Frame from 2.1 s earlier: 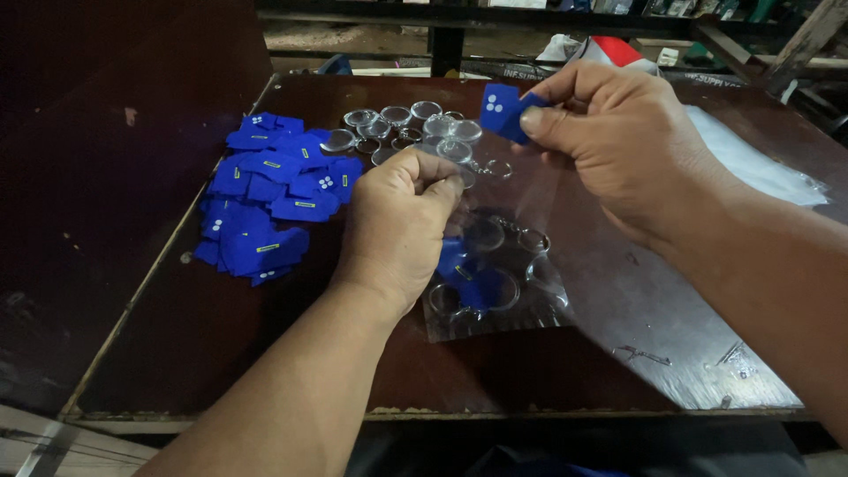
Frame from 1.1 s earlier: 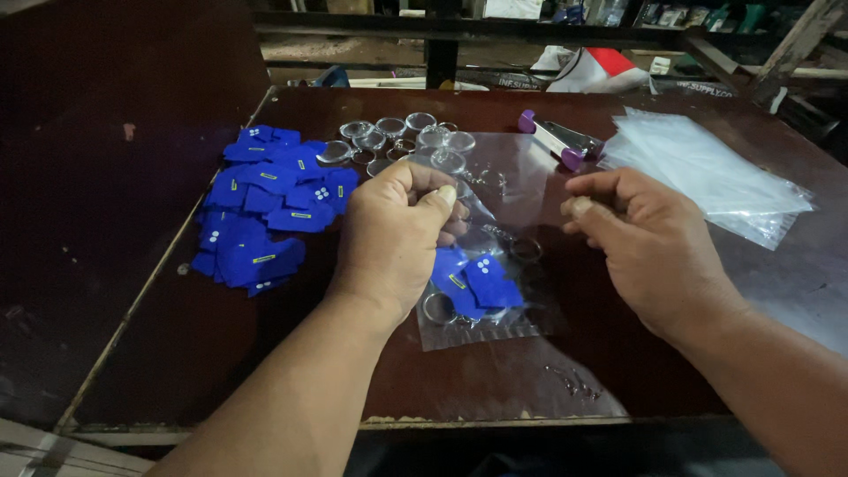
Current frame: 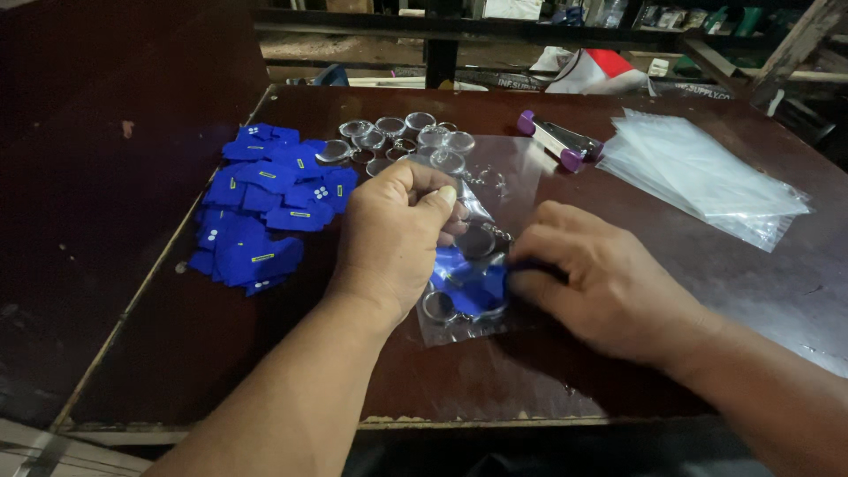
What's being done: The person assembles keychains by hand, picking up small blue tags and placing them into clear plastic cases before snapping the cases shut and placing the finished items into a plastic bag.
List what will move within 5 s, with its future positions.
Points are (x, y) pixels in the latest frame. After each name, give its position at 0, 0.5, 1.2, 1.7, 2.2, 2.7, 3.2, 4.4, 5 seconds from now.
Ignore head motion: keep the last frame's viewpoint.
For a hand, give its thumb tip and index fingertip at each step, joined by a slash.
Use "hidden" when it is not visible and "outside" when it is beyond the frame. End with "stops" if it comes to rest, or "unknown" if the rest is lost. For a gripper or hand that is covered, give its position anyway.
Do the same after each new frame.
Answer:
clear plastic bag with keychains and blue tags: (480, 242) (486, 244) (477, 243) (478, 240) (483, 242) (485, 242) (484, 233) (482, 218) (479, 122)
blue tag with four white dots: (480, 288) (482, 325) (482, 325) (502, 278) (507, 122) (500, 109) (452, 297) stops
left hand: (451, 192)/(457, 194) (450, 192)/(458, 194) (452, 191)/(458, 192) (451, 192)/(456, 192) (453, 195)/(457, 192) (456, 190)/(459, 189) (455, 183)/(456, 187) (453, 179)/(458, 187) (446, 96)/(453, 108)
right hand: (514, 279)/(514, 266) (557, 225)/(552, 210) (518, 275)/(518, 273) (514, 267)/(515, 263) (528, 109)/(525, 111) (508, 116)/(516, 92) (504, 120)/(505, 110) (487, 309)/(473, 276) (517, 260)/(512, 250)

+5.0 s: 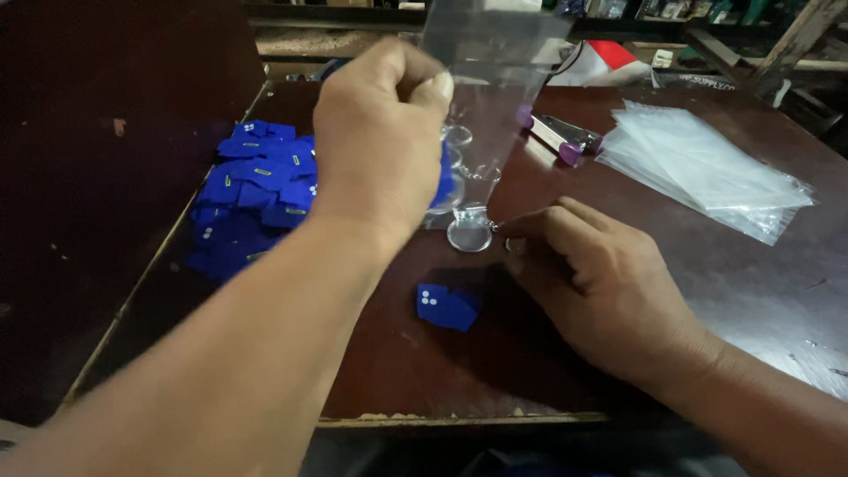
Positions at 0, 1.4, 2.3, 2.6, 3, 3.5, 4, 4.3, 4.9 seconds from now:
clear plastic bag with keychains and blue tags: (474, 113) (466, 218) (480, 234) (483, 236) (489, 237) (490, 234) (497, 237) (501, 236) (507, 254)
blue tag with four white dots: (447, 306) (556, 231) (519, 167) (508, 142) (506, 147) (496, 173) (501, 171) (514, 186) (519, 202)
left hand: (440, 87)/(447, 99) (430, 179)/(438, 186) (449, 192)/(447, 186) (455, 196)/(453, 186) (456, 196)/(454, 188) (459, 177)/(457, 194) (454, 180)/(446, 214) (348, 144)/(349, 123) (306, 158)/(291, 141)
right hand: (513, 254)/(509, 244) (577, 237)/(574, 239) (532, 187)/(531, 179) (521, 162)/(532, 159) (512, 169)/(529, 158) (513, 165)/(515, 154) (515, 156)/(515, 153) (528, 170)/(525, 166) (530, 186)/(537, 179)

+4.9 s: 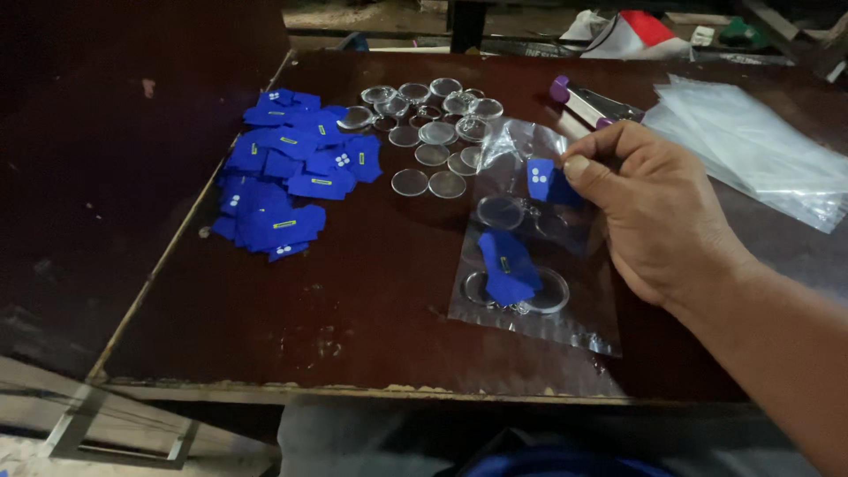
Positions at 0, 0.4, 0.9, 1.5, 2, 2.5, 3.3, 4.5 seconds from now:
clear plastic bag with keychains and blue tags: (537, 236) (540, 231) (530, 211) (533, 213) (528, 209) (530, 215) (520, 210) (489, 196)
blue tag with four white dots: (551, 182) (554, 176) (558, 137) (555, 127) (568, 102) (570, 79) (557, 268) (578, 268)
left hand: (333, 128)/(318, 109) (340, 135)/(322, 121) (463, 160)/(427, 148) (507, 162)/(516, 166) (499, 157)/(501, 174) (507, 166)/(510, 186) (488, 155)/(492, 179) (461, 150)/(467, 151)
right hand: (565, 165)/(573, 157) (571, 160)/(582, 153) (577, 105)/(579, 110) (574, 98)/(571, 107) (584, 66)/(590, 75) (590, 34)/(599, 52) (625, 60)/(593, 56) (569, 240)/(576, 240)

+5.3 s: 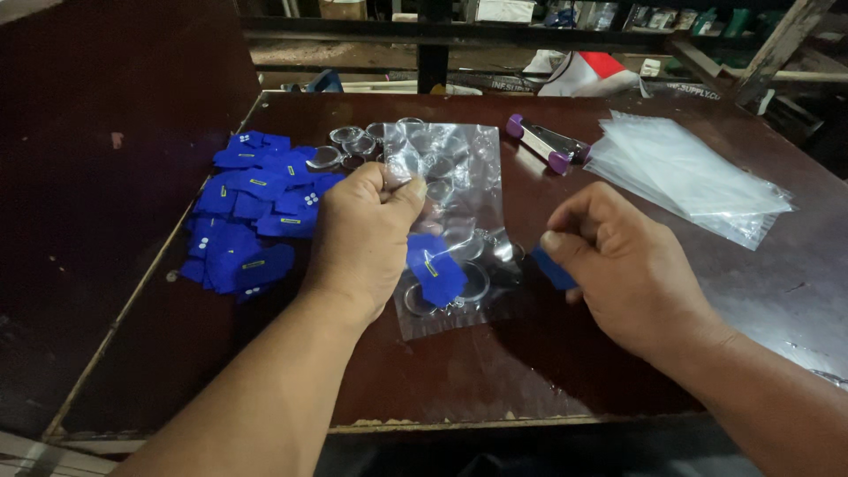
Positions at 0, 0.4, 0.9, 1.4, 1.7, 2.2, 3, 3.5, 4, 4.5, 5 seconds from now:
clear plastic bag with keychains and blue tags: (449, 228) (446, 234) (456, 233) (458, 232) (464, 239) (470, 240) stops
blue tag with four white dots: (554, 266) (557, 266) (531, 254) (485, 216) (489, 242) (499, 219) (521, 116) (473, 119) (476, 137) (472, 131) (471, 155)
left hand: (424, 183)/(420, 200) (421, 185)/(428, 194) (424, 191)/(430, 191) (429, 196)/(429, 190) (435, 195)/(436, 196) (434, 194)/(432, 200) (434, 193)/(435, 201) (440, 200)/(444, 199) (441, 194)/(441, 204) stops
right hand: (552, 239)/(554, 235) (554, 238)/(546, 241) (542, 250)/(533, 248) (495, 217)/(486, 221) (502, 241)/(492, 241) (509, 221)/(499, 216) (537, 119)/(540, 105) (485, 108)/(494, 107) (482, 126)/(484, 130) (483, 119)/(486, 120) (525, 114)/(511, 97)

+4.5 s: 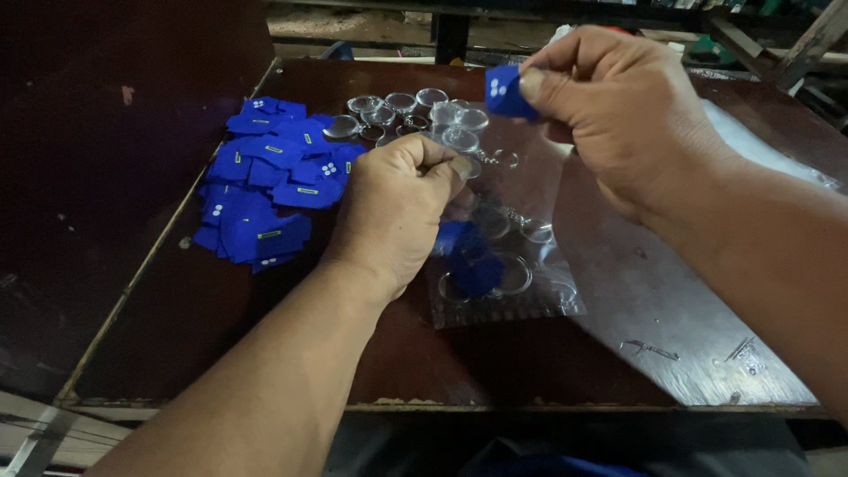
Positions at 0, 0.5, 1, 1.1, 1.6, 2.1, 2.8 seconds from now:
blue tag with four white dots: (510, 93) (507, 120) (502, 113) (504, 112) (501, 218) (494, 209) (536, 202)
right hand: (522, 81)/(526, 81) (572, 73)/(554, 57) (617, 148)/(585, 140) (599, 146)/(574, 132) (538, 141)/(542, 134) (522, 223)/(522, 187) (551, 223)/(562, 214)

